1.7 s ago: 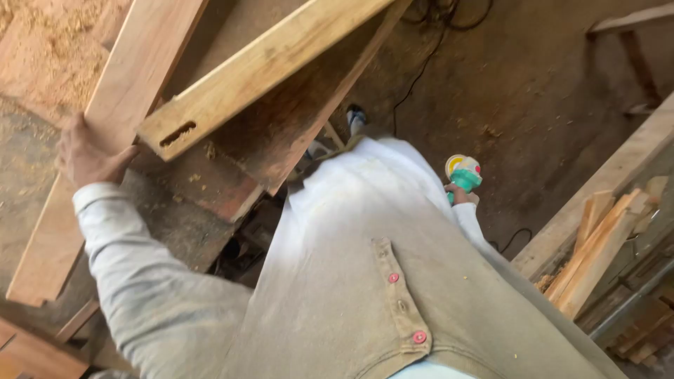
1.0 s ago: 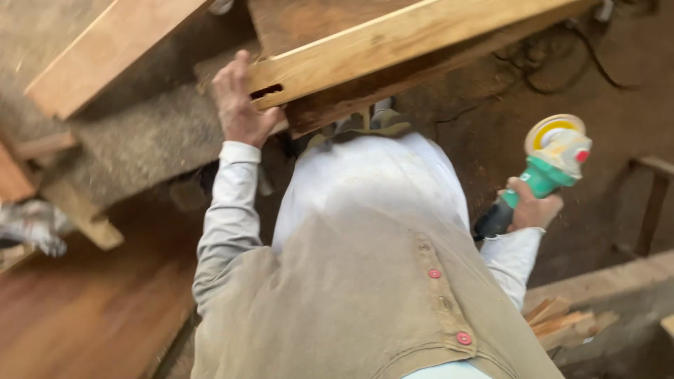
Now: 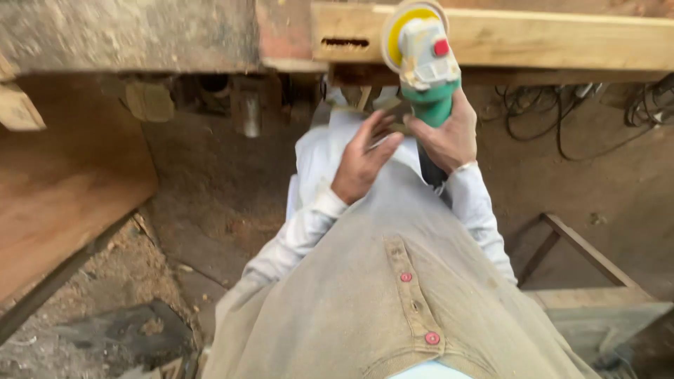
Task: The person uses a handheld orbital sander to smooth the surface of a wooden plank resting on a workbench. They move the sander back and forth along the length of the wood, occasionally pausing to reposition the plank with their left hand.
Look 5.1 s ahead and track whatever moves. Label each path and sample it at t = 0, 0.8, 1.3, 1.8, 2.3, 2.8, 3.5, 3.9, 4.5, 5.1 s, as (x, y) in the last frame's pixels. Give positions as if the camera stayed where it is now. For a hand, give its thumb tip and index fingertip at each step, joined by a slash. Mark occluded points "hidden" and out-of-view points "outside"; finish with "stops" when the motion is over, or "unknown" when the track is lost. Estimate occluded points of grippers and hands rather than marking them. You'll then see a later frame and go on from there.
green and white handheld sander: (427, 79) (367, 68) (386, 71) (445, 73) (468, 68) (375, 62) (399, 65) (353, 66) (448, 72) (541, 76)
left hand: (392, 133)/(384, 107) (381, 96)/(375, 85) (402, 98)/(391, 87) (460, 97)/(442, 95) (480, 90)/(458, 93) (387, 89)/(382, 78) (406, 90)/(396, 89) (369, 91)/(363, 76) (467, 96)/(449, 90) (565, 100)/(532, 94)
right hand: (401, 112)/(429, 87) (368, 105)/(373, 70) (387, 107)/(392, 76) (430, 110)/(446, 86) (446, 101)/(461, 82) (368, 104)/(383, 73) (386, 100)/(399, 82) (348, 95)/(361, 65) (444, 102)/(451, 71) (531, 108)/(541, 75)

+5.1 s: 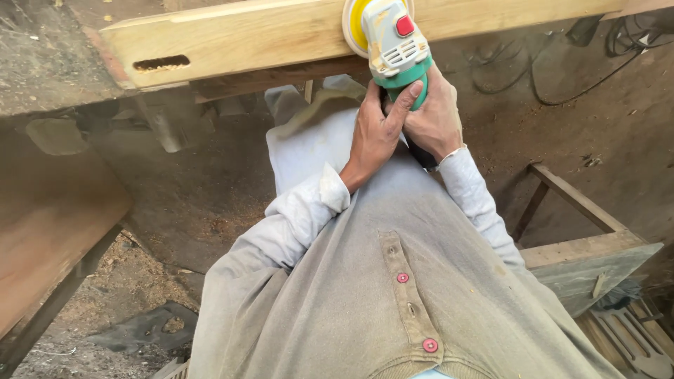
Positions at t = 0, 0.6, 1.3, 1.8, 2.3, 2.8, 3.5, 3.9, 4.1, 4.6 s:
green and white handheld sander: (396, 59) (471, 47) (558, 40) (608, 43) (532, 43) (420, 61) (335, 64) (471, 51) (520, 46) (605, 44)
left hand: (415, 88)/(400, 78) (495, 74)/(467, 64) (585, 63)/(539, 62) (640, 58)/(579, 61) (558, 70)/(515, 58) (435, 90)/(414, 83) (365, 89)/(349, 68) (494, 82)/(464, 74) (546, 75)/(507, 70) (634, 62)/(574, 66)
right hand: (395, 97)/(400, 57) (460, 86)/(472, 48) (527, 77)/(545, 46) (564, 67)/(580, 47) (496, 75)/(517, 47) (408, 96)/(416, 67) (334, 99)/(343, 71) (453, 87)/(468, 52) (492, 83)/(508, 56) (558, 67)/(574, 55)

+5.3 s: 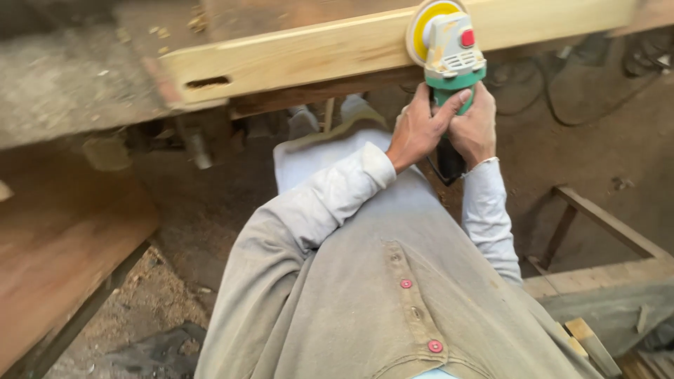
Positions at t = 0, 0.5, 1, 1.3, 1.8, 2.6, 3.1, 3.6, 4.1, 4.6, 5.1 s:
green and white handheld sander: (451, 68) (321, 85) (226, 93) (242, 93) (368, 82) (542, 77) (550, 142) (516, 144) (482, 135) (349, 109) (241, 119)
pale wooden plank with slot: (390, 42) (390, 42) (390, 42) (390, 42) (390, 42) (390, 42) (419, 6) outside (421, 9) (419, 30) (419, 30)
left hand: (466, 89)/(441, 89) (323, 115)/(331, 98) (241, 118)/(248, 99) (258, 120)/(266, 99) (381, 109)/(376, 99) (510, 109)/(496, 95) (372, 52)/outside (354, 16)/outside (264, 51)/outside (208, 112)/(172, 81) (248, 153)/(258, 128)
right hand: (431, 97)/(451, 87) (322, 117)/(329, 93) (230, 124)/(235, 93) (249, 126)/(265, 104) (369, 112)/(374, 85) (509, 101)/(525, 85) (522, 150)/(533, 146) (488, 159)/(498, 154) (447, 152)/(463, 140) (326, 142)/(344, 123) (240, 155)/(250, 135)

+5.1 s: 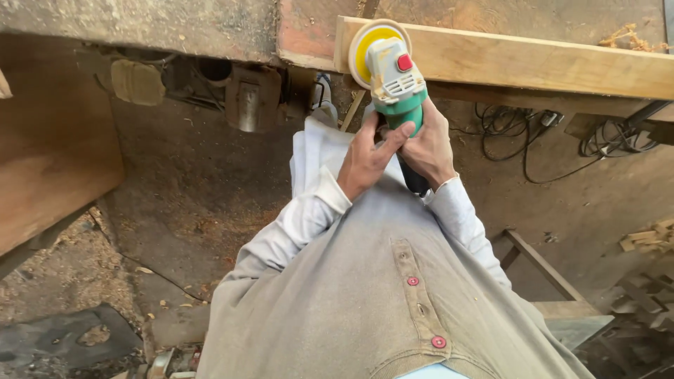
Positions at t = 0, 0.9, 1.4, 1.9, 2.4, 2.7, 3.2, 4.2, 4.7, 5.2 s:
green and white handheld sander: (396, 91) (446, 89) (489, 90) (400, 74) (415, 77) (392, 78) (425, 81) (579, 97) (618, 102) (660, 112)
left hand: (411, 125)/(390, 105) (467, 109)/(439, 107) (506, 111)/(473, 113) (420, 95)/(400, 91) (433, 102)/(408, 98) (411, 102)/(392, 98) (445, 105)/(421, 97) (612, 119)/(560, 116) (654, 124)/(604, 121) outside/(638, 131)
right hand: (379, 126)/(396, 109) (440, 110)/(448, 105) (462, 116)/(481, 109) (392, 98)/(404, 91) (401, 106)/(414, 97) (380, 106)/(391, 94) (418, 107)/(428, 98) (571, 114)/(575, 111) (602, 126)/(602, 117) (624, 132)/(637, 117)

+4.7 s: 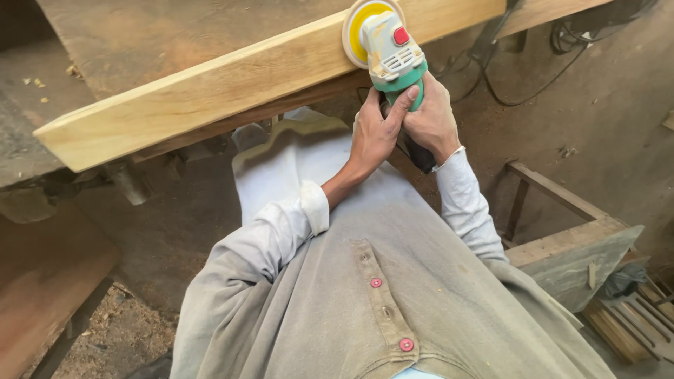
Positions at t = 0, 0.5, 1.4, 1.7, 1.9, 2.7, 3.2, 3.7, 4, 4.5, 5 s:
green and white handheld sander: (395, 65) (465, 47) (401, 68) (342, 86) (307, 106) (215, 136) (327, 102) (395, 79) (450, 62) (496, 66) (360, 93)
pale wooden plank with slot: (295, 61) (295, 61) (295, 61) (295, 61) (295, 61) (297, 62) (282, 73) (296, 64) (305, 56) (297, 67) (270, 76)
left hand: (415, 88)/(399, 87) (485, 66)/(456, 76) (421, 89)/(399, 88) (355, 116)/(347, 110) (246, 155)/(244, 145) (104, 151)/(80, 114) (110, 156)/(83, 121) (103, 161)/(73, 118) (110, 156)/(67, 119) (101, 163)/(72, 122) (122, 153)/(52, 127)
right hand: (400, 94)/(400, 82) (448, 79)/(458, 56) (399, 98)/(403, 83) (343, 119)/(351, 104) (302, 140)/(318, 113) (224, 172)/(234, 144) (322, 139)/(329, 106) (386, 116)/(396, 92) (428, 97)/(441, 73) (466, 81)/(478, 66) (341, 126)/(356, 112)

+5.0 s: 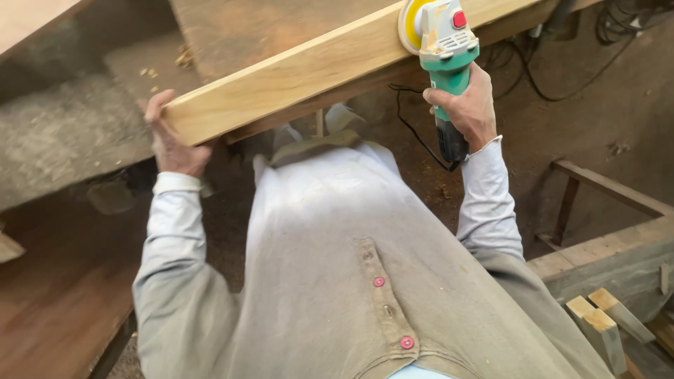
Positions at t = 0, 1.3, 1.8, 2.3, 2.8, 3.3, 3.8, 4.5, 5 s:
green and white handheld sander: (447, 58) (218, 140) (307, 108) (386, 76) (478, 48) (523, 130) (489, 153) (411, 139) (262, 139)
pale wooden plank with slot: (348, 55) (357, 54) (343, 59) (333, 58) (350, 48) (378, 28) (357, 22) (347, 63) (298, 87)
left hand: (215, 130)/(167, 99) (218, 127)/(177, 92) (214, 128)/(176, 95) (221, 129)/(172, 88) (209, 127)/(167, 90) (334, 69)/(362, 5) (303, 75)/(308, 1) (194, 148)/(165, 100) (237, 181)/(230, 163)
right hand: (426, 93)/(439, 79) (229, 174)/(234, 141) (309, 145)/(312, 117) (379, 113)/(392, 88) (455, 77)/(469, 55) (497, 141)/(501, 142) (466, 160)/(470, 160) (386, 164)/(399, 145) (260, 171)/(269, 146)

